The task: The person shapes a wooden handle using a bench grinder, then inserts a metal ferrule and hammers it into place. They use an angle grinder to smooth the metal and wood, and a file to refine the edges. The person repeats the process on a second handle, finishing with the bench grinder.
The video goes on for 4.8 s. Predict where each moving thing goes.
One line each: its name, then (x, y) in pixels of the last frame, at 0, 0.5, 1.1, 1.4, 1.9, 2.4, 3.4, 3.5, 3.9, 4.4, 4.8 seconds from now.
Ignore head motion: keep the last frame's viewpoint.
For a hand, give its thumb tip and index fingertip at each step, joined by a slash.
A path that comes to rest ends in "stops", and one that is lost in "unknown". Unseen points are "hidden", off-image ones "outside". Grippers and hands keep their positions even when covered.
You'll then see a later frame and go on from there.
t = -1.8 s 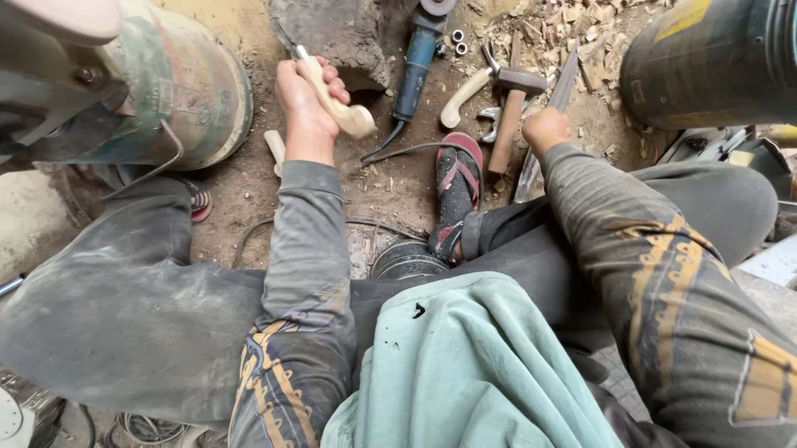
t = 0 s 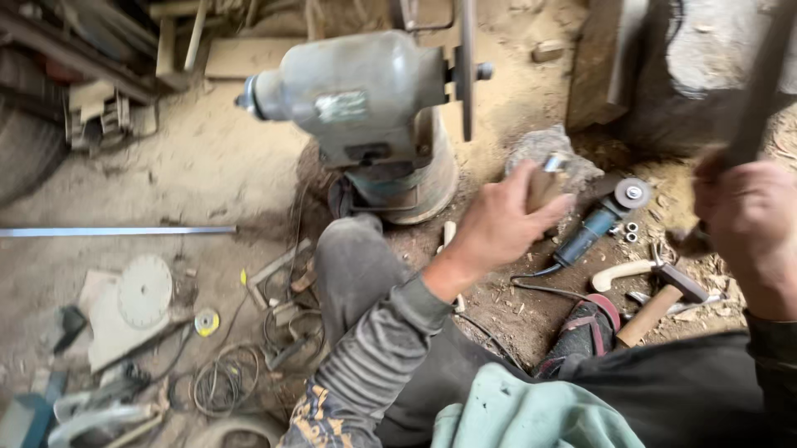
wooden handle with metal ferrule: (543, 187) (525, 179) (522, 191) (505, 205) (514, 198) (522, 198) (513, 206) (516, 208) (512, 200) (503, 230) (514, 224)
machete with orange wooden grip: hidden (493, 208) (469, 203) (640, 103) (467, 214) (466, 215) (471, 228) (476, 233) (484, 216) (703, 195) (727, 273)
left hand: (566, 203)/(543, 195) (531, 207)/(522, 175) (522, 210)/(514, 191) (530, 214)/(511, 211) (526, 229)/(524, 190) (529, 228)/(524, 196) (529, 246)/(520, 214) (530, 252)/(518, 206) (533, 226)/(525, 212) (528, 225)/(515, 220) (539, 212)/(524, 211)

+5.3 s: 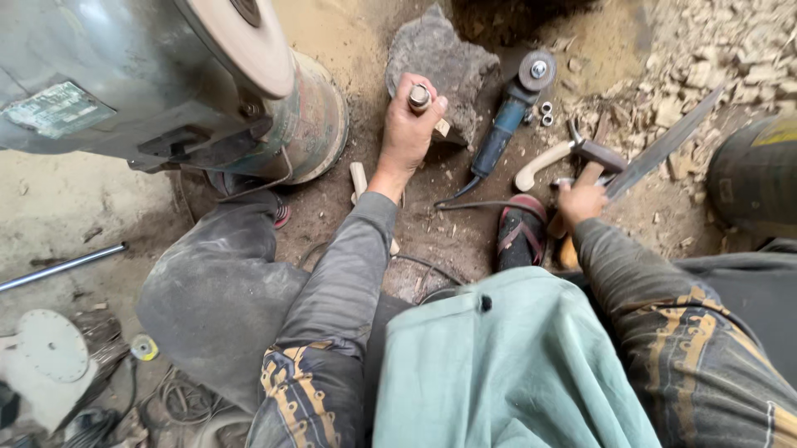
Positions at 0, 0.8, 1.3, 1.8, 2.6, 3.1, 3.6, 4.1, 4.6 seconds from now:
wooden handle with metal ferrule: (421, 102) (464, 83) (469, 85) (472, 73) (479, 54) (466, 55) (478, 80) (469, 73) (434, 136)
machete with orange wooden grip: (638, 168) (654, 222) stops
hammer with wooden shaft: (592, 171) (553, 92) (554, 73) (567, 55) (490, 101) (493, 75) (499, 82) (570, 78) (530, 150)
left hand: (446, 100)/(433, 96) (477, 68)/(469, 82) (483, 72)/(475, 81) (482, 64)/(475, 72) (490, 66)/(479, 73) (492, 69)/(478, 74) (489, 71)/(475, 77) (491, 73)/(485, 62) (459, 161)/(451, 150)
right hand: (570, 175)/(609, 183) (517, 115)/(526, 111) (491, 104)/(500, 120) (509, 94)/(515, 100) (477, 101)/(488, 128) (480, 69)/(483, 108) (478, 82)/(491, 118) (561, 79)/(547, 113) (525, 172)/(532, 165)

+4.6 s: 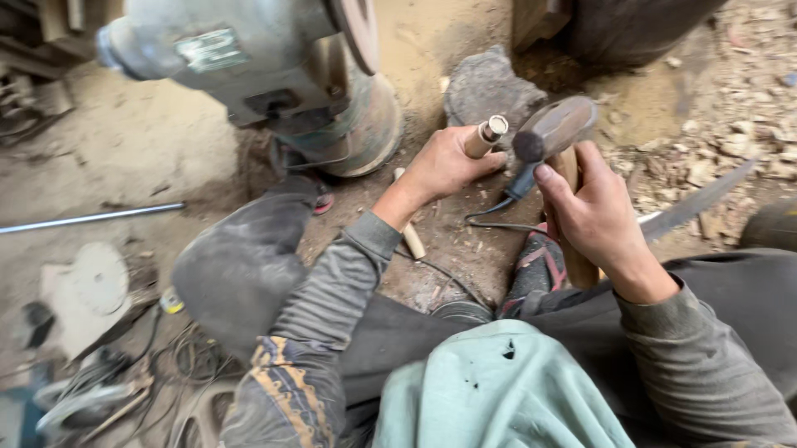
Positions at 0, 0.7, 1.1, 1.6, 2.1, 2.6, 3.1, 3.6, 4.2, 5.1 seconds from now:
wooden handle with metal ferrule: (483, 139) (409, 216) (376, 230) (348, 223) (345, 224) (339, 209) (526, 90) (524, 121) (528, 117) (542, 105)
hammer with wooden shaft: (562, 164) (576, 194) (534, 207) (504, 214) (482, 219) (502, 215) (628, 138) (535, 83) (521, 68) (632, 218)
left hand: (500, 162)/(495, 154) (441, 235)/(430, 225) (413, 230)/(408, 215) (335, 198)/(363, 198) (321, 192)/(363, 200) (343, 195)/(360, 193) (558, 102)/(539, 98) (545, 120)/(533, 115) (549, 117)/(535, 118) (563, 109)/(543, 103)
right hand: (555, 175)/(562, 173) (537, 192)/(542, 177) (517, 184)/(520, 188) (498, 185)/(507, 192) (487, 187)/(496, 197) (507, 183)/(510, 198) (626, 148)/(617, 138) (564, 106)/(562, 109) (549, 91)/(551, 93) (620, 220)/(643, 224)

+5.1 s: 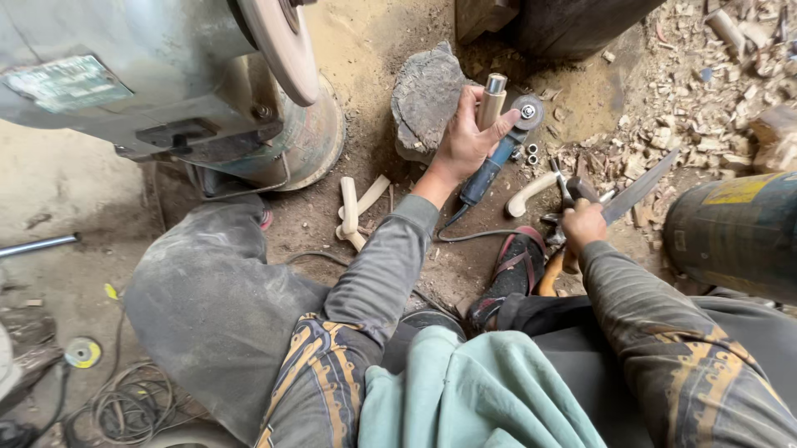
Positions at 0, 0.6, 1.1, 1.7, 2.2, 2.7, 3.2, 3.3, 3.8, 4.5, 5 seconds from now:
wooden handle with metal ferrule: (491, 108) (480, 146) (462, 162) (449, 173) (525, 171) (532, 179) (456, 150) (459, 153) (461, 152) (451, 152) (458, 150)
blue angle grinder: (501, 152) (501, 152) (523, 127) (663, 141) (593, 189) (564, 185) (515, 201) (510, 201) (490, 193) (508, 181) (635, 159)
left hand: (513, 113)/(491, 105) (472, 100)/(497, 113) (457, 98)/(474, 122) (454, 141)/(451, 146) (520, 175)/(503, 171) (523, 184)/(522, 167) (464, 157)/(450, 148) (465, 155)/(449, 144) (468, 158)/(449, 148) (453, 142)/(447, 150) (450, 137)/(469, 139)
right hand: (567, 207)/(588, 209) (486, 146)/(500, 158) (496, 126)/(495, 131) (698, 84)/(655, 71) (646, 156)/(584, 146) (626, 144)/(572, 138) (544, 168)/(538, 192) (542, 167)/(535, 190) (531, 162)/(519, 186) (560, 150)/(529, 160) (655, 128)/(590, 116)

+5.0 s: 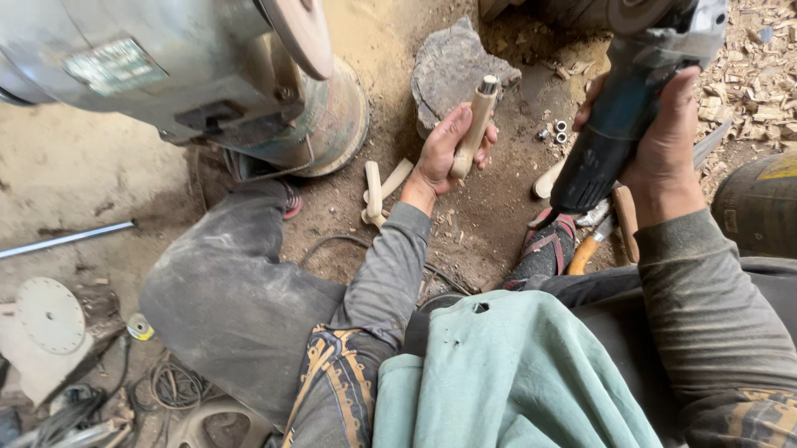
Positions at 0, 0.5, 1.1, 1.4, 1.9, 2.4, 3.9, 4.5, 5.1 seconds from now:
wooden handle with metal ferrule: (474, 127) (470, 98) (457, 96) (450, 92) (450, 91) (463, 100) (483, 91) (477, 83) (460, 102)
blue angle grinder: (623, 106) (701, 125) outside outside outside outside hidden (681, 108) (629, 84)
left hand: (465, 113)/(487, 115) (499, 104)/(481, 100) (476, 86)/(459, 100) (470, 87)/(456, 101) (458, 96)/(451, 83) (467, 90)/(478, 78) (491, 116)/(496, 62) (493, 98)/(487, 48) (483, 109)/(466, 76)
right hand: (689, 84)/(617, 79) (584, 125)/(637, 65) (524, 170)/(605, 87) (522, 172)/(602, 90) (536, 173)/(621, 88) (546, 167)/(612, 88) (548, 148)/(662, 68) (662, 73)/(614, 78) (620, 100)/(573, 93)

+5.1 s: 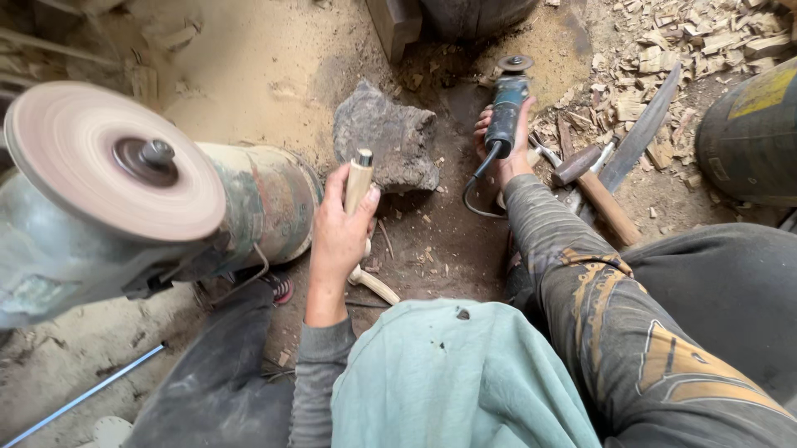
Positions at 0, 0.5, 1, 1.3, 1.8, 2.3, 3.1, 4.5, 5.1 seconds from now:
wooden handle with metal ferrule: (357, 189) (380, 189) (355, 186) (369, 198) (400, 204) (408, 244) (426, 276) (418, 150) (422, 142)
hammer with wooden shaft: (596, 190) (596, 190) (579, 187) (572, 185) (424, 274) (321, 430) (378, 416) (361, 279) (223, 250)
blue angle grinder: (506, 109) (494, 110) (482, 127) stops
left hand: (376, 190)/(357, 164) (399, 193)/(381, 166) (386, 184)/(374, 190) (403, 199)/(393, 198) (411, 197)/(399, 220) (423, 228)/(411, 234) (435, 253)/(428, 262) (436, 135)/(429, 149) (437, 129)/(434, 142)
right hand: (542, 97)/(496, 108) (452, 130)/(466, 133) (561, 113)/(574, 99) (574, 195)/(592, 182) (528, 202)/(538, 200) (484, 284)/(510, 264) (506, 280)/(509, 271) (487, 230)/(509, 220) (411, 176)/(448, 157)

